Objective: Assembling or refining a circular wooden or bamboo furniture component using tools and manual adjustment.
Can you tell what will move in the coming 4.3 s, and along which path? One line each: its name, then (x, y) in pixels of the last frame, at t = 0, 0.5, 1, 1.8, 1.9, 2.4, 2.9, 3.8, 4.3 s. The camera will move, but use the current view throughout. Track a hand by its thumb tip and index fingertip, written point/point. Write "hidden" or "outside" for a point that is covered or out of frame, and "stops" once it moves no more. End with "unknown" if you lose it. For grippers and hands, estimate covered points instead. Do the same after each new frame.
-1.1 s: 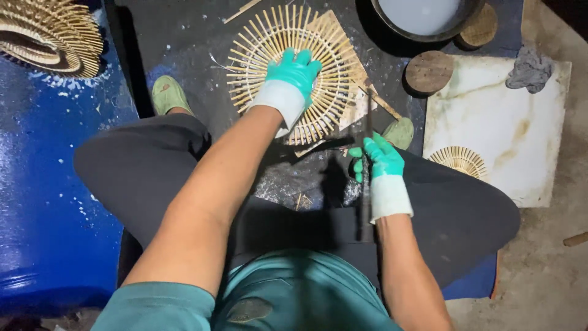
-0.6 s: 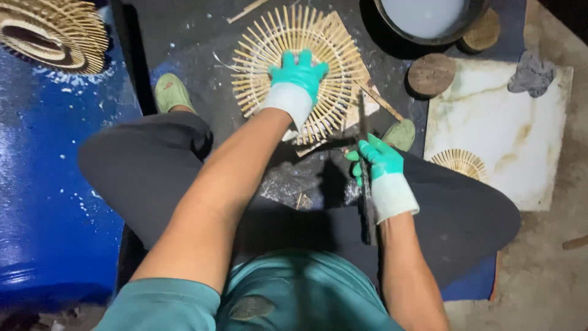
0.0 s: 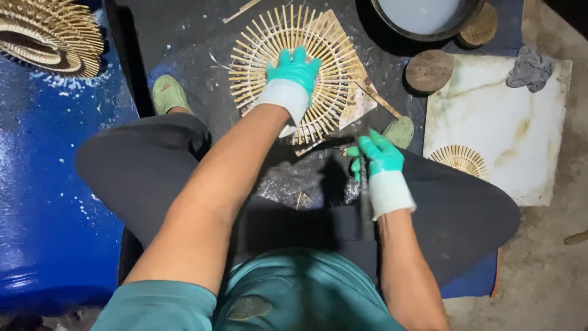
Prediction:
left hand: (308, 96)/(317, 68) (308, 95)/(315, 62) (309, 103)/(318, 72) (311, 93)/(316, 66) (315, 97)/(317, 65) (307, 100)/(320, 70) (312, 102)/(319, 71) (307, 111)/(315, 68) (303, 113)/(314, 62)

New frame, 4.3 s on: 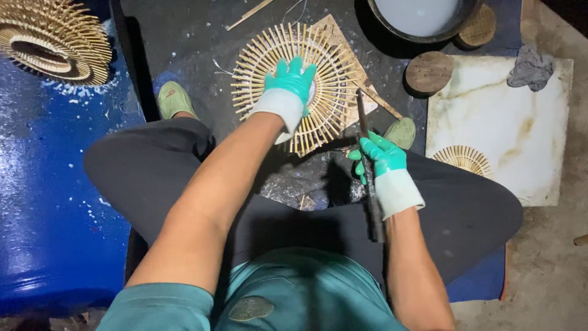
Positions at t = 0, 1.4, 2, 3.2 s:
left hand: (304, 116)/(314, 66) (303, 108)/(291, 62) (301, 109)/(293, 64) (303, 111)/(306, 63)

